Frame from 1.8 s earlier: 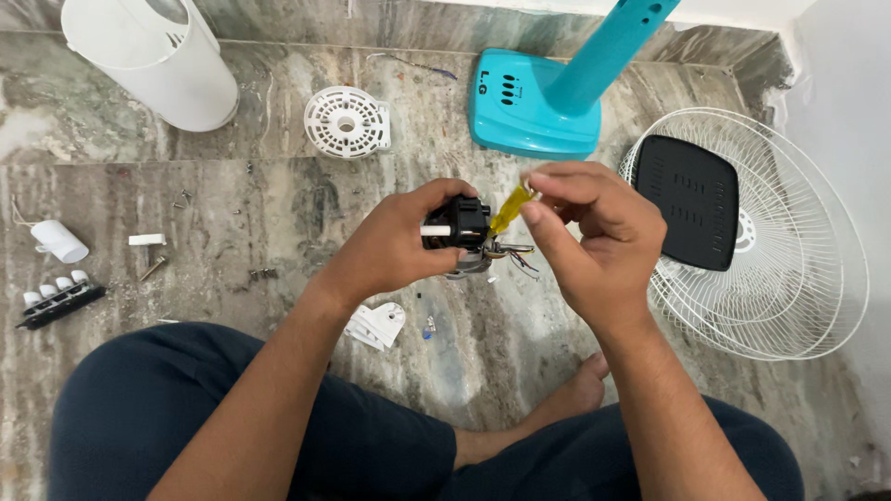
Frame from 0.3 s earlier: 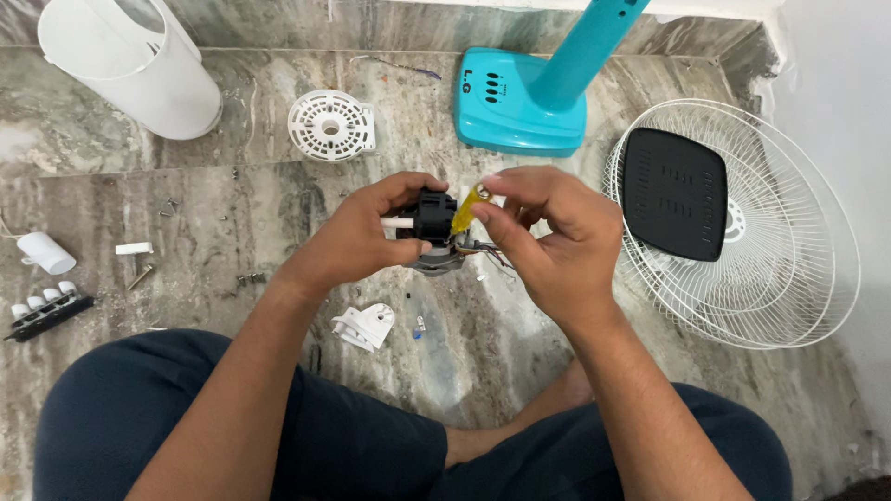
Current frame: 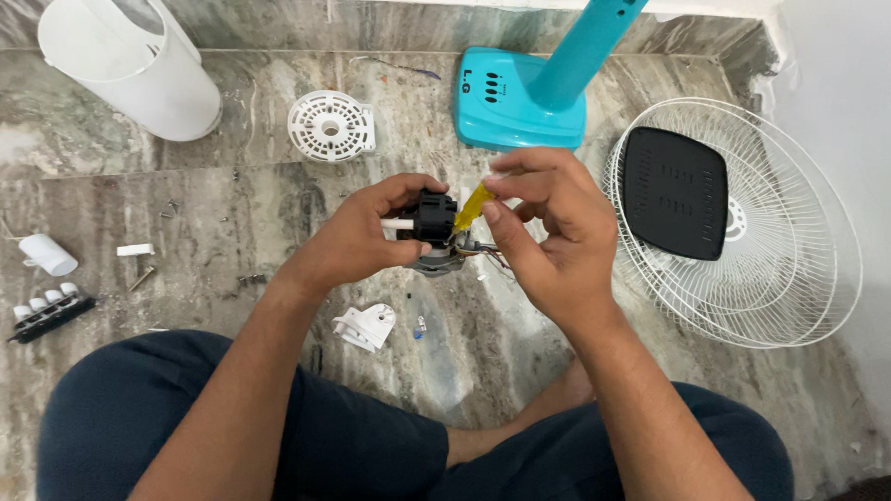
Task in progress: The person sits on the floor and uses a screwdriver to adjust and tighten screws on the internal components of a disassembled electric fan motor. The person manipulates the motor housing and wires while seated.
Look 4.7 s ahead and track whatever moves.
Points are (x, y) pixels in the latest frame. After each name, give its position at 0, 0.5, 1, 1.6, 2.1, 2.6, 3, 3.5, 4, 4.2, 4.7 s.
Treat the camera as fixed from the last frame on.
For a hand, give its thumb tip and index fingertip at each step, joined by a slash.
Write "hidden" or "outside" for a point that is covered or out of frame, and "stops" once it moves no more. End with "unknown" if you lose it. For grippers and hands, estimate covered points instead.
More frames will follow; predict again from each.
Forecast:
right hand: (487, 210)/(493, 188) (486, 212)/(491, 189) (482, 211)/(497, 181) (486, 210)/(486, 183) (490, 203)/(487, 176) (480, 206)/(503, 184) (479, 215)/(480, 175) (477, 215)/(476, 178) (476, 216)/(477, 173) (483, 217)/(474, 174) (475, 216)/(479, 181)

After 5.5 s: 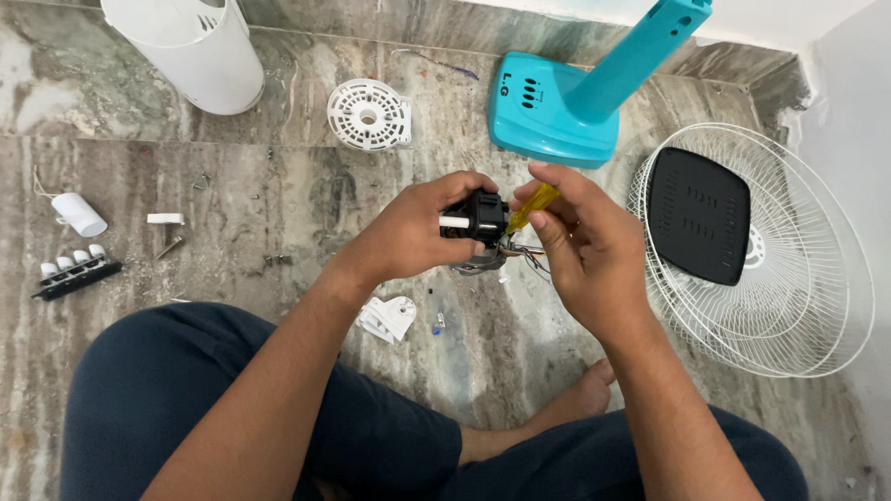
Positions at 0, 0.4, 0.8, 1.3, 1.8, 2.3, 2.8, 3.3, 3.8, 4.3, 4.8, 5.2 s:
yellow-handled screwdriver: (528, 210) (532, 206) (532, 206) (529, 205) (528, 203) (528, 199) (537, 197) (549, 202) (547, 206) (547, 203) (540, 204) (535, 199)
right hand: (533, 218)/(535, 168) (518, 217)/(537, 166) (536, 216)/(538, 169) (534, 209)/(536, 167) (531, 206)/(535, 165) (530, 205)/(538, 163) (526, 203)/(550, 159) (560, 205)/(569, 157) (543, 209)/(557, 167) (555, 201)/(555, 157) (540, 211)/(543, 163) (533, 204)/(544, 160)

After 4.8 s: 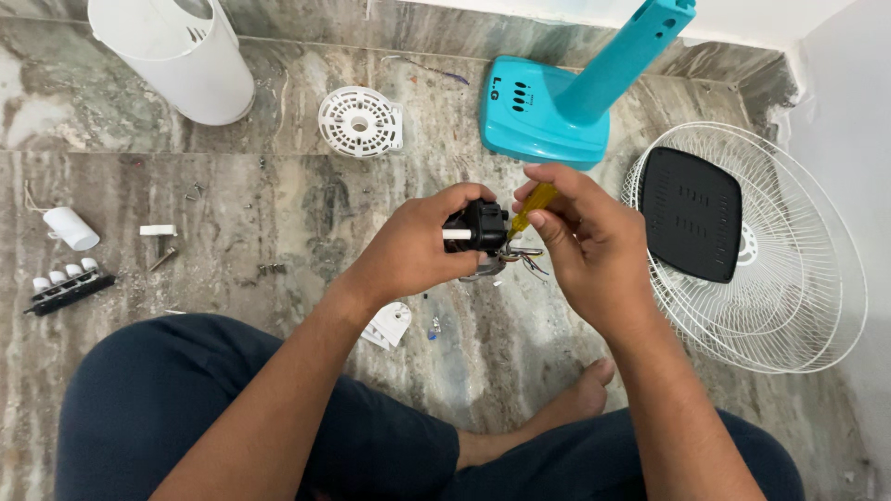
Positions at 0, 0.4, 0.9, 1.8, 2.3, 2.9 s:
right hand: (529, 216)/(530, 169) (522, 210)/(531, 166) (511, 211)/(534, 168) (513, 207)/(540, 171) stops

